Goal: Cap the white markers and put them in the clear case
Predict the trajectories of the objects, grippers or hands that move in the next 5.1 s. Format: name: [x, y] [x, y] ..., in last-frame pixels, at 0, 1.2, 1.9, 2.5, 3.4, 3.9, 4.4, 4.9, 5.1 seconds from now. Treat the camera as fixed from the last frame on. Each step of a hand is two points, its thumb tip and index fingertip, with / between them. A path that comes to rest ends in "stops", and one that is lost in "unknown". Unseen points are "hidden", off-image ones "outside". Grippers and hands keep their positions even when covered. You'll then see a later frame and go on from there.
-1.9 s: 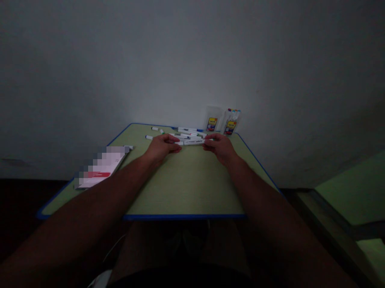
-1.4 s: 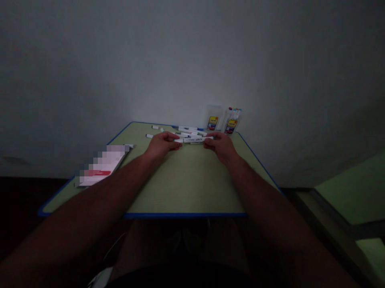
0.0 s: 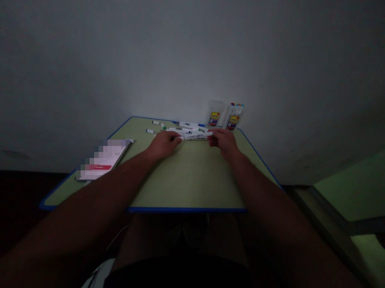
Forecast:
white marker: [195, 136] [195, 137] [197, 136] [195, 137] [197, 144] [196, 145] [195, 141] [195, 137] [195, 136]
white marker cap: [181, 138] [180, 138] [181, 137] [181, 138] [186, 145] [186, 146] [182, 141] [182, 136] [180, 135]
left hand: [182, 142]/[182, 140] [180, 139]/[183, 139] [180, 139]/[183, 139] [181, 139]/[180, 144] [186, 146]/[185, 152] [186, 147]/[185, 152] [183, 144]/[184, 143] [181, 139]/[181, 137] [180, 138]/[181, 135]
right hand: [212, 131]/[208, 131] [211, 133]/[209, 133] [212, 132]/[210, 133] [210, 135]/[207, 134] [204, 142]/[204, 145] [204, 143]/[204, 145] [204, 141]/[204, 143] [210, 131]/[210, 138] [211, 132]/[211, 139]

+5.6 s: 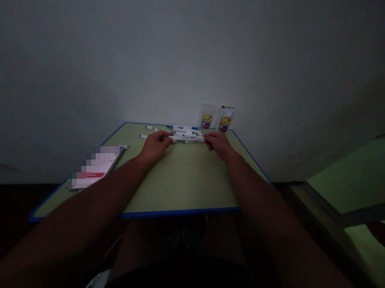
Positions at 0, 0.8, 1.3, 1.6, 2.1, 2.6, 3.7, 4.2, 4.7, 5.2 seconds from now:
white marker: [187, 138] [188, 147] [188, 147] [189, 146] [189, 146] [189, 146] [188, 139] [189, 139] [188, 139] [186, 136]
white marker cap: [173, 138] [176, 147] [176, 148] [177, 147] [177, 147] [177, 147] [175, 141] [175, 140] [173, 140] [171, 137]
left hand: [172, 140]/[173, 137] [173, 146]/[172, 151] [173, 146]/[171, 152] [173, 146]/[171, 151] [173, 147]/[172, 151] [173, 146]/[172, 150] [172, 142]/[172, 140] [171, 139]/[171, 140] [171, 140]/[172, 139] [168, 137]/[168, 136]
right hand: [203, 135]/[204, 140] [204, 144]/[205, 148] [204, 145]/[205, 149] [204, 144]/[204, 148] [204, 144]/[204, 148] [204, 143]/[204, 147] [204, 137]/[204, 139] [205, 136]/[205, 138] [205, 137]/[205, 137] [207, 132]/[206, 136]

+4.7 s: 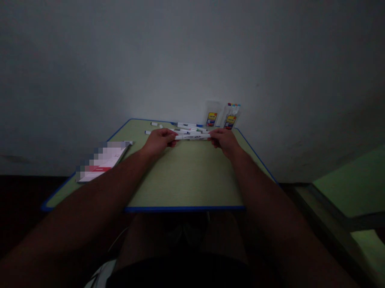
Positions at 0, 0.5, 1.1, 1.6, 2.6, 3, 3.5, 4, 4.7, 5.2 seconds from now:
right hand: [209, 134]/[210, 135] [212, 130]/[211, 133] [209, 132]/[208, 134] [208, 133]/[208, 132] [210, 127]/[212, 131] stops

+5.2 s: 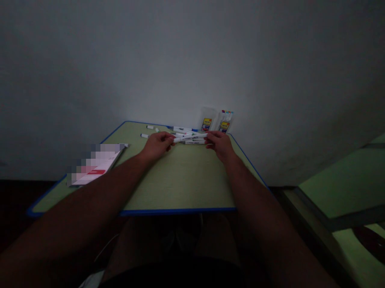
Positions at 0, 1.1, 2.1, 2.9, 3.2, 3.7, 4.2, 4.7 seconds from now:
white marker: [190, 138] [190, 138] [189, 140] [194, 142] [197, 139] [221, 120] [240, 101] [239, 104]
white marker cap: [177, 140] [176, 138] [175, 142] [182, 147] [186, 145] [210, 129] [230, 111] [231, 113]
left hand: [173, 140]/[176, 141] [178, 142]/[178, 136] [176, 145]/[176, 142] [181, 150]/[181, 148] [182, 149]/[184, 147] [187, 155]/[187, 151] [187, 155]/[187, 154] [186, 155]/[187, 154]
right hand: [206, 134]/[206, 133] [202, 144]/[202, 140] [205, 136]/[205, 136] [207, 134]/[208, 134] [209, 131]/[210, 131] [234, 111]/[236, 110] [256, 87]/[258, 85] [252, 91]/[252, 88]

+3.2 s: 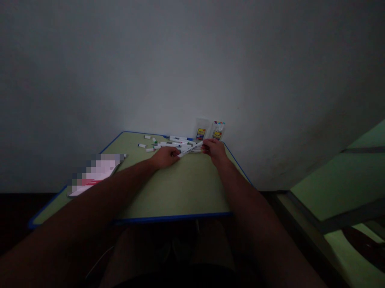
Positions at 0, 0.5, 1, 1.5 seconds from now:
white marker: [192, 149] [214, 131] [230, 114] [229, 116]
white marker cap: [182, 154] [204, 139] [222, 123] [223, 124]
left hand: [178, 158]/[179, 156] [182, 163]/[183, 160] [183, 164]/[183, 163] [182, 164]/[183, 163]
right hand: [203, 141]/[204, 141] [225, 123]/[226, 123] [243, 103]/[244, 101] [240, 105]/[240, 103]

